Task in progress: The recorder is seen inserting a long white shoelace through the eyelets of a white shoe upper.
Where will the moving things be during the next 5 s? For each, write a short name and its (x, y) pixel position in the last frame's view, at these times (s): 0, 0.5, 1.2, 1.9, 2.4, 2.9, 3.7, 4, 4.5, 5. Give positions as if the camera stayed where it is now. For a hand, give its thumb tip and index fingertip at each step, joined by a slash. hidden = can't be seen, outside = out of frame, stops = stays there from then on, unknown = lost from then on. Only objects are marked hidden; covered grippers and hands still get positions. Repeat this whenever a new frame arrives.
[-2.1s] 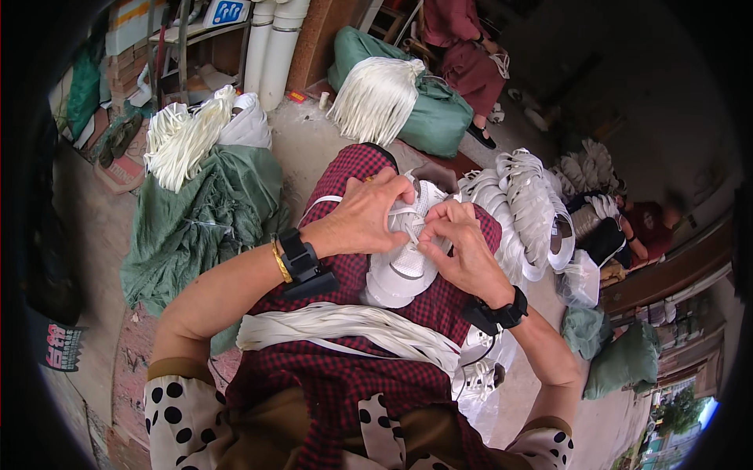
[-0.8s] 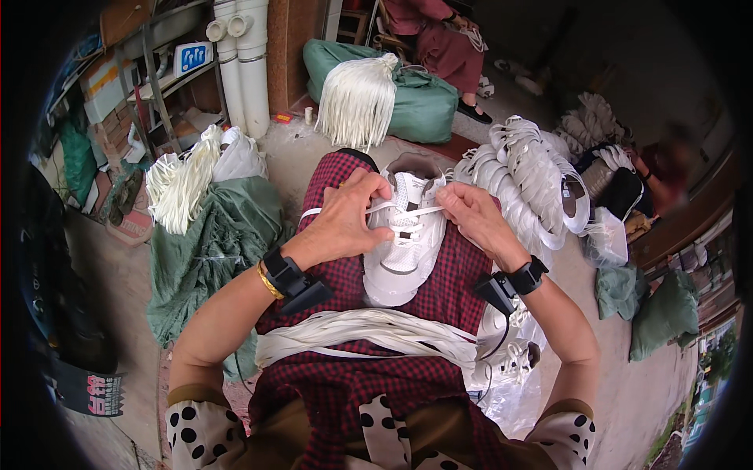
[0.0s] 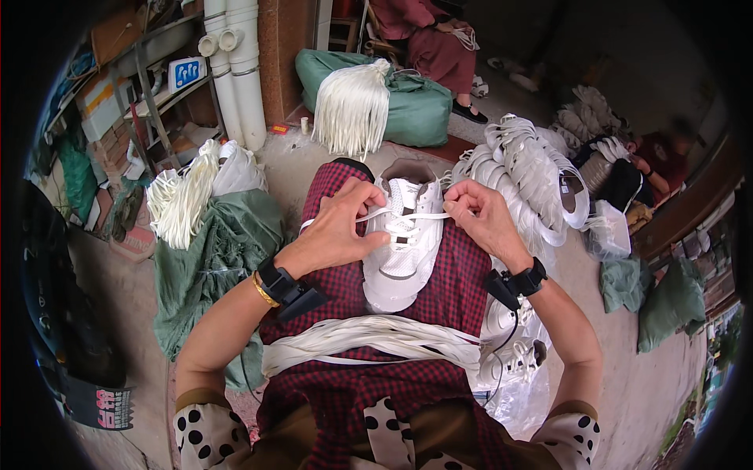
long white shoelace: (406, 217) (399, 222) (398, 221) (396, 223) (394, 222) (395, 222) (425, 233) (465, 265) (406, 222) (403, 221)
left hand: (380, 239)/(378, 205) (342, 201)/(321, 211) (357, 212)/(361, 204) (332, 217)/(320, 204) (280, 193)/(274, 192) (218, 179)/(215, 179) (77, 172)/(79, 155) unknown
right hand: (447, 205)/(449, 205) (421, 213)/(422, 210) (420, 218)/(418, 213) (418, 218)/(415, 211) (428, 210)/(424, 205) (450, 219)/(454, 208) (621, 209)/(622, 202) (680, 226)/(681, 213) (494, 210)/(491, 206) (425, 218)/(429, 218)

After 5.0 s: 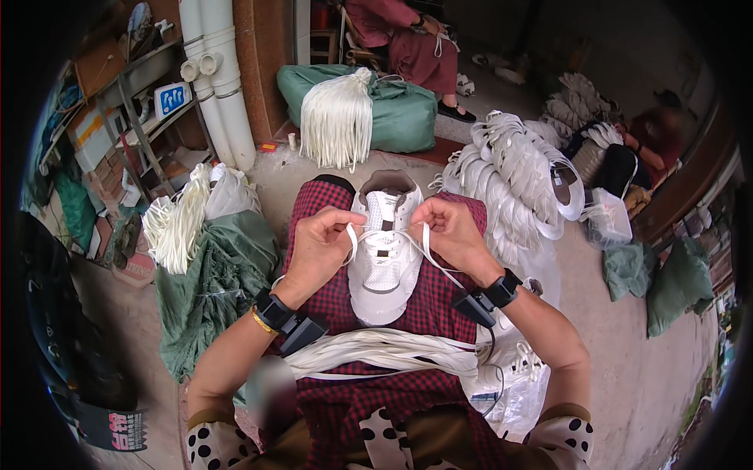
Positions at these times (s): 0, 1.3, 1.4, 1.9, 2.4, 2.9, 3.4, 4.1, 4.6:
long white shoelace: (386, 234) (375, 246) (375, 246) (372, 247) (383, 239) stops
left hand: (358, 226)/(364, 222) (359, 232)/(360, 229) (358, 231)/(356, 219) (351, 242)/(355, 219) (366, 201)/(370, 189) (393, 204)/(396, 214) (368, 222)/(369, 223) (363, 230)/(363, 229) (376, 226)/(375, 224)
right hand: (408, 229)/(412, 228) (373, 235)/(367, 217) (372, 234)/(369, 214) (367, 229)/(373, 210) (457, 183)/(464, 171) (419, 191)/(421, 174) (372, 208)/(381, 193) (381, 203)/(392, 217) (379, 197)/(390, 212)

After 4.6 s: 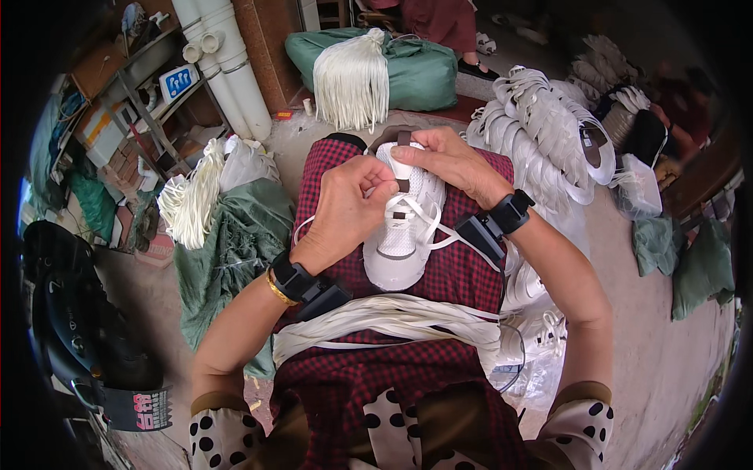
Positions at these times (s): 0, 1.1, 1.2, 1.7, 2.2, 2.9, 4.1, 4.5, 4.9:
long white shoelace: (402, 202) (404, 208) (401, 208) (396, 198) (415, 189) (417, 201) (422, 200) stops
left hand: (389, 185)/(389, 183) (383, 176)/(391, 112) (392, 191)/(405, 124) (394, 187)/(410, 153) (403, 174)/(413, 157) (400, 195)/(406, 188) (405, 199)/(415, 187) (408, 199)/(418, 187) (411, 197)/(421, 187)
right hand: (392, 153)/(406, 170) (400, 166)/(401, 166) (404, 168)/(406, 153) (412, 190)/(413, 171) (546, 139)/(547, 132) (436, 198)/(443, 194) (441, 199)/(449, 214) (438, 201)/(451, 215) (434, 194)/(442, 213)

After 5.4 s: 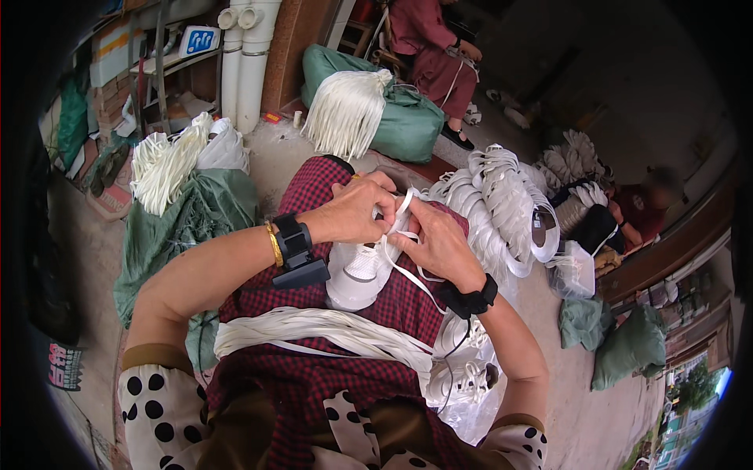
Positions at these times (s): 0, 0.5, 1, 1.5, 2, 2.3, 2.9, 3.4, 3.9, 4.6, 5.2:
long white shoelace: (388, 236) (377, 219) (373, 221) (390, 227) (379, 226) (377, 224) (376, 231) (372, 232) (372, 231) (372, 228) (368, 223)
left hand: (382, 228)/(383, 224) (257, 168)/(256, 163) (335, 175)/(344, 171) (382, 218)/(380, 210) (372, 206)/(370, 209) (370, 208)/(367, 209) (353, 218)/(351, 216) (346, 216)/(345, 218) (351, 217)/(354, 216) (358, 214)/(354, 210) (220, 153)/(214, 151)
right hand: (397, 239)/(404, 209) (403, 185)/(400, 187) (384, 170)/(370, 181) (427, 205)/(417, 201) (399, 222)/(394, 216) (389, 223)/(385, 219) (381, 224)/(383, 219) (376, 226)/(369, 221) (385, 229)/(385, 220) (380, 219)/(376, 210) (404, 196)/(389, 204)

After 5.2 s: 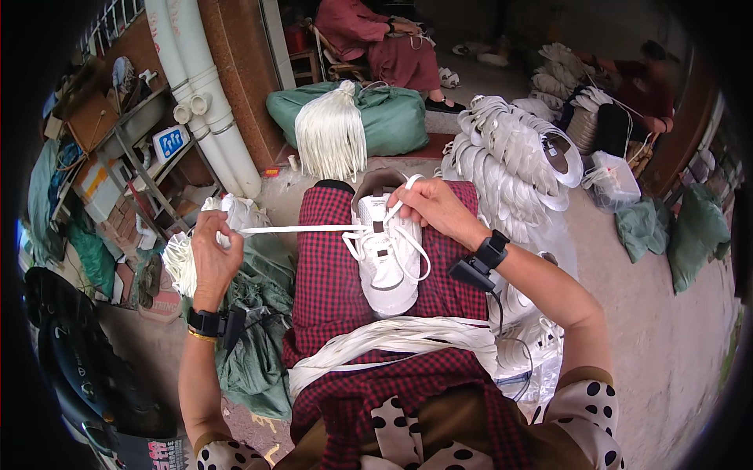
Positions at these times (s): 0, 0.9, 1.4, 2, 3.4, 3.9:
left hand: (228, 231)/(223, 232) (336, 231)/(333, 215) (341, 221)/(334, 224) (367, 236)/(367, 227) (365, 237)/(356, 239) (368, 237)/(360, 236)
right hand: (400, 192)/(392, 205) (440, 189)/(437, 181) (418, 215)/(404, 209) (404, 222)/(401, 217) (406, 214)/(402, 190) (410, 223)/(412, 209)

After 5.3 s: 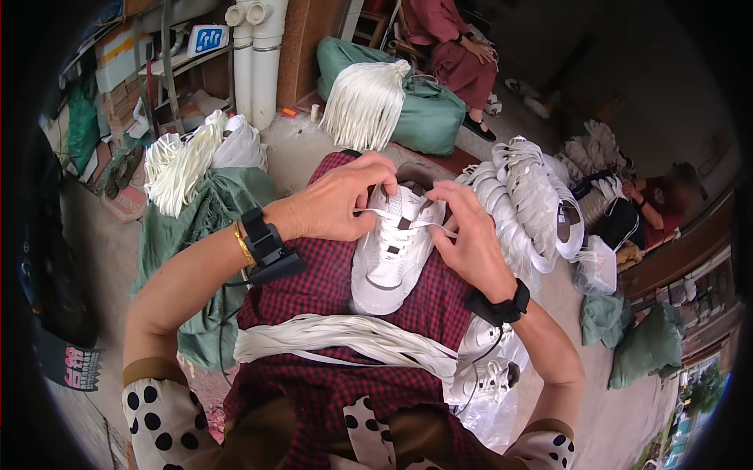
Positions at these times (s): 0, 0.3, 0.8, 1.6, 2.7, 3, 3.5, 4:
long white shoelace: (400, 228) (402, 226) (402, 223) (417, 234) (397, 224) (407, 230) stops
left hand: (369, 218)/(388, 200) (376, 221)/(385, 203) (279, 174)/(285, 166) (167, 142)/(179, 122) (367, 203)/(369, 197) (376, 203)/(379, 200) (377, 210)/(386, 202) (379, 210)/(386, 204)
right hand: (430, 235)/(429, 213) (436, 236)/(440, 231) (529, 257)/(529, 252) (567, 260)/(568, 252) (424, 222)/(418, 205) (446, 230)/(440, 217) (447, 212)/(429, 199) (404, 212)/(406, 202)

